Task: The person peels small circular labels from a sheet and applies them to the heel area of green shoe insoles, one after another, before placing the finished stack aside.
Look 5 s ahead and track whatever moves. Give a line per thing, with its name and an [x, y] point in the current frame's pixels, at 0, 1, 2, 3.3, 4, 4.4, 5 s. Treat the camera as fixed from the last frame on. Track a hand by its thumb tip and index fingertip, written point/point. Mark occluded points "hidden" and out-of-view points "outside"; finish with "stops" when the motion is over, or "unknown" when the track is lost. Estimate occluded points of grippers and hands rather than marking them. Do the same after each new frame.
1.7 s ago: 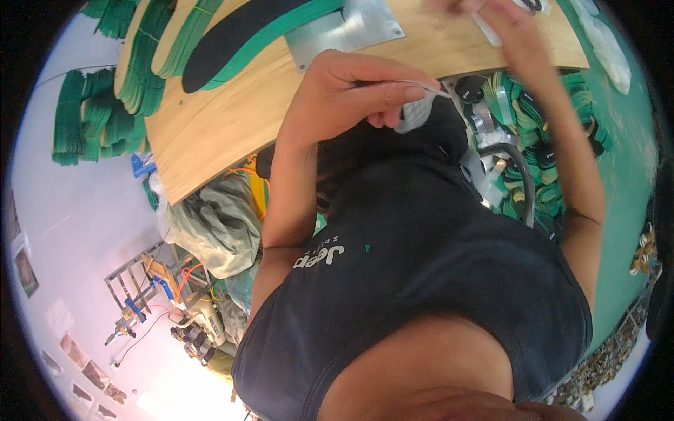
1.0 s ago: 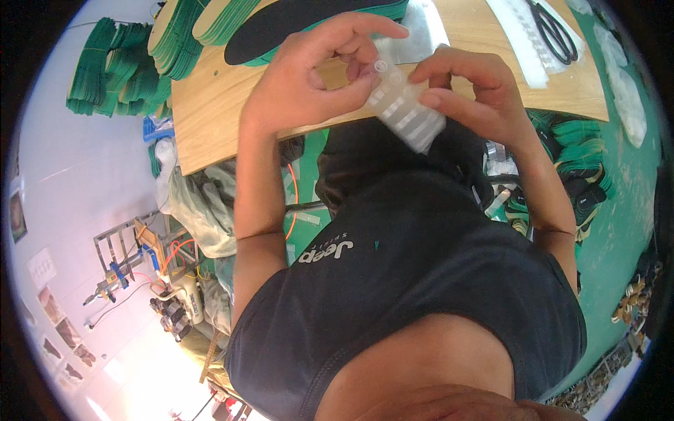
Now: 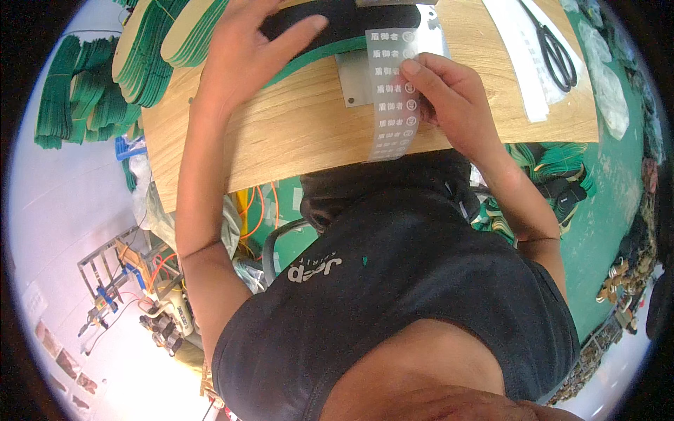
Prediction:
translucent printed label strip: [394, 93] [404, 82] [399, 87] [409, 82] [406, 89] [455, 84] [409, 86]
left hand: [317, 23]/outside [344, 50]/[315, 1] [340, 50]/outside [273, 11]/[270, 17] [338, 51]/[316, 4] [286, 16]/outside outside/[287, 4]
right hand: [406, 64]/[398, 89] [406, 28]/[401, 50] [410, 38]/[402, 56] [415, 43]/[407, 64] [416, 40]/[403, 50] [483, 38]/[466, 40] [414, 43]/[406, 56]

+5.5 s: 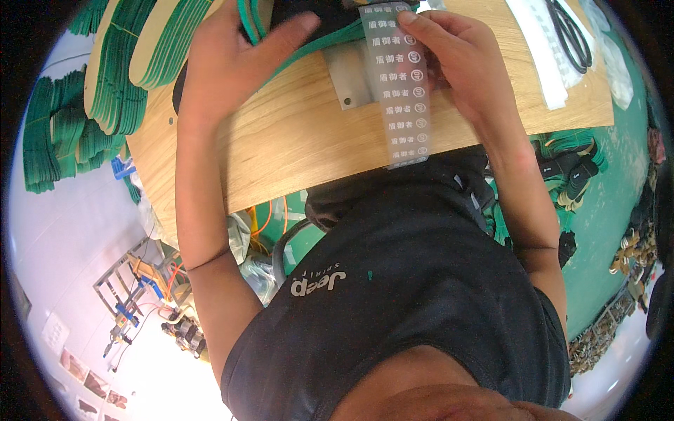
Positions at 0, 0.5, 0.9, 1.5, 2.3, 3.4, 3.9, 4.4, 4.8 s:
translucent printed label strip: [401, 84] [408, 83] [434, 82] [414, 81] [453, 86] [412, 89] [452, 84] [441, 87] [408, 103]
stack of green and black insoles: [290, 26] [297, 22] [286, 29] [287, 34] [303, 26] [298, 29] [294, 27] [277, 43] [279, 37]
left hand: [291, 19]/outside [324, 41]/outside [241, 18]/outside [236, 14]/[230, 12] [269, 26]/[254, 18] [266, 25]/[255, 20] [311, 37]/outside [233, 22]/[229, 13] [228, 12]/[223, 9]
right hand: [407, 18]/[400, 36] [413, 14]/[407, 39] [449, 14]/[432, 22] [407, 22]/[401, 38] [480, 20]/[461, 20] [404, 22]/[396, 39] [473, 14]/[458, 20] [457, 20]/[440, 24] [414, 19]/[407, 39]

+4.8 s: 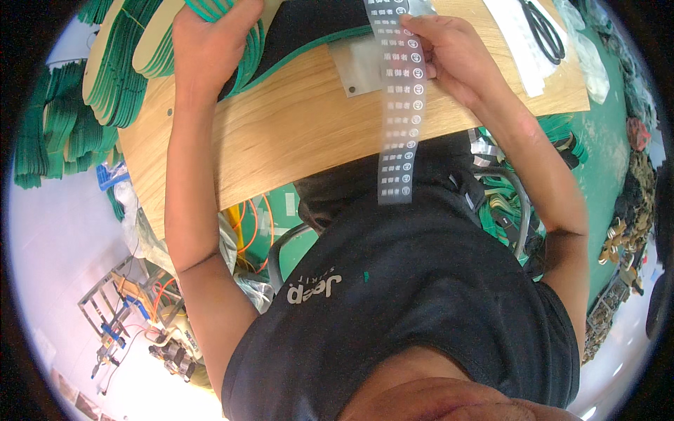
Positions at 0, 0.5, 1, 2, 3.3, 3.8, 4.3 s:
translucent printed label strip: [402, 97] [394, 90] [403, 72] [402, 89] [412, 86] [404, 87] [427, 82]
stack of green and black insoles: [286, 32] [283, 34] [285, 30] [300, 21] [277, 37] [297, 24] [303, 16]
left hand: [243, 3]/[236, 2] [254, 0]/outside [255, 6]/[245, 4] [303, 21]/outside [250, 3]/outside [323, 33]/outside [301, 30]/outside
right hand: [408, 21]/[402, 39] [389, 39]/[386, 57] [395, 20]/[394, 43] [406, 25]/[398, 44] [400, 25]/[398, 41] [402, 26]/[400, 45] [429, 27]/[419, 41]

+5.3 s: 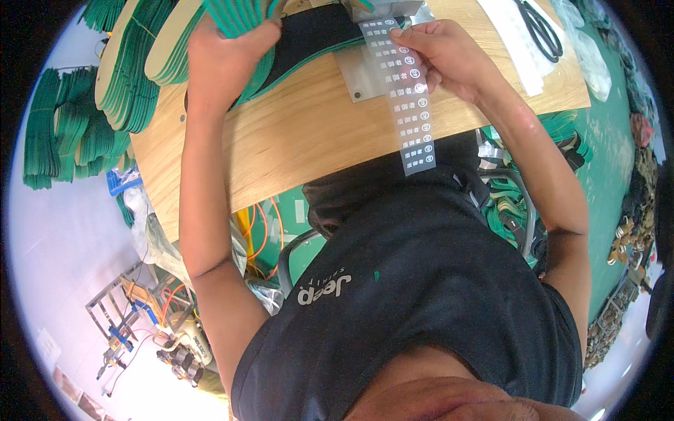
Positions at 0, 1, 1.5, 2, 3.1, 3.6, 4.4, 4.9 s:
translucent printed label strip: [406, 92] [415, 87] [402, 96] [400, 88] [429, 87] [407, 86] [405, 88] [435, 71]
stack of green and black insoles: [286, 40] [295, 36] [273, 45] [273, 49] [297, 28] [270, 49] [277, 48] [268, 49]
left hand: [265, 23]/[247, 19] [287, 26]/[272, 2] [246, 24]/[230, 9] [250, 28]/[230, 10] [301, 42]/outside [248, 30]/[230, 16] [253, 33]/[235, 24] [261, 45]/[237, 30]
right hand: [392, 34]/[398, 58] [420, 27]/[418, 49] [397, 33]/[400, 55] [393, 30]/[398, 51] [428, 37]/[430, 61] [399, 33]/[406, 55] [402, 31]/[415, 61] [434, 14]/[435, 34]

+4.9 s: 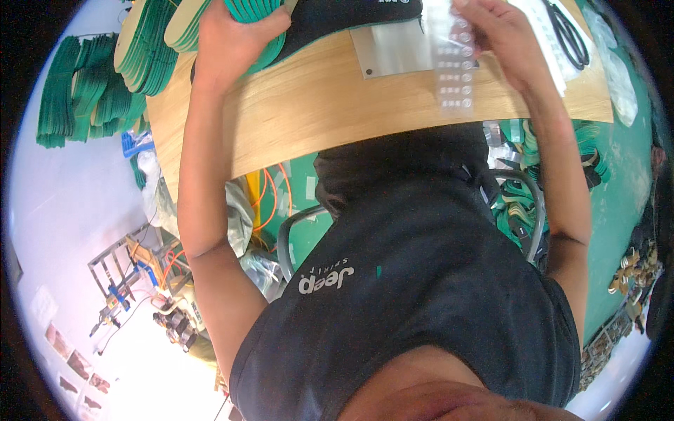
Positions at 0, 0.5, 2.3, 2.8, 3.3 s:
translucent printed label strip: [454, 58] [482, 50] stops
left hand: [279, 18]/[257, 3] [273, 49]/[258, 9] unknown
right hand: [458, 2]/[458, 22] [497, 24]/[496, 12] unknown

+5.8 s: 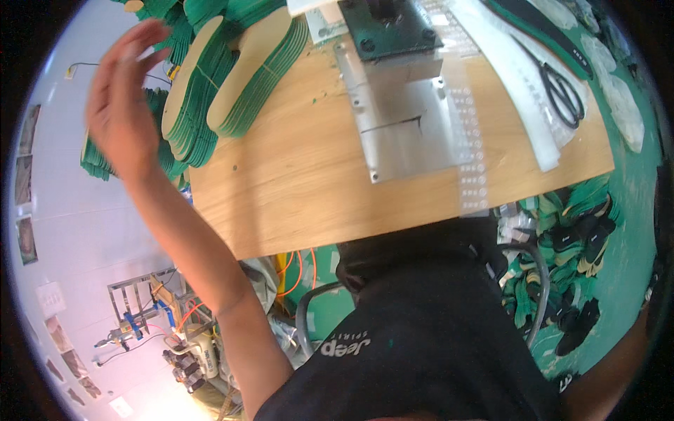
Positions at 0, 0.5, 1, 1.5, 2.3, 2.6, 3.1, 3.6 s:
stack of green insoles with tan undersides: [259, 72] [268, 65] [263, 87] [248, 154] [345, 259] [237, 234] [243, 185] [239, 163]
yellow rubber band: [269, 72] [277, 62] hidden hidden [470, 255] [411, 233] [300, 193] [317, 115]
left hand: [130, 40]/[152, 13] [265, 63]/[246, 50] [266, 79]/[245, 68] [219, 179]/[250, 140] [282, 317]/[268, 193] [225, 243]/[260, 193] [255, 212]/[274, 183] [212, 196]/[190, 157]

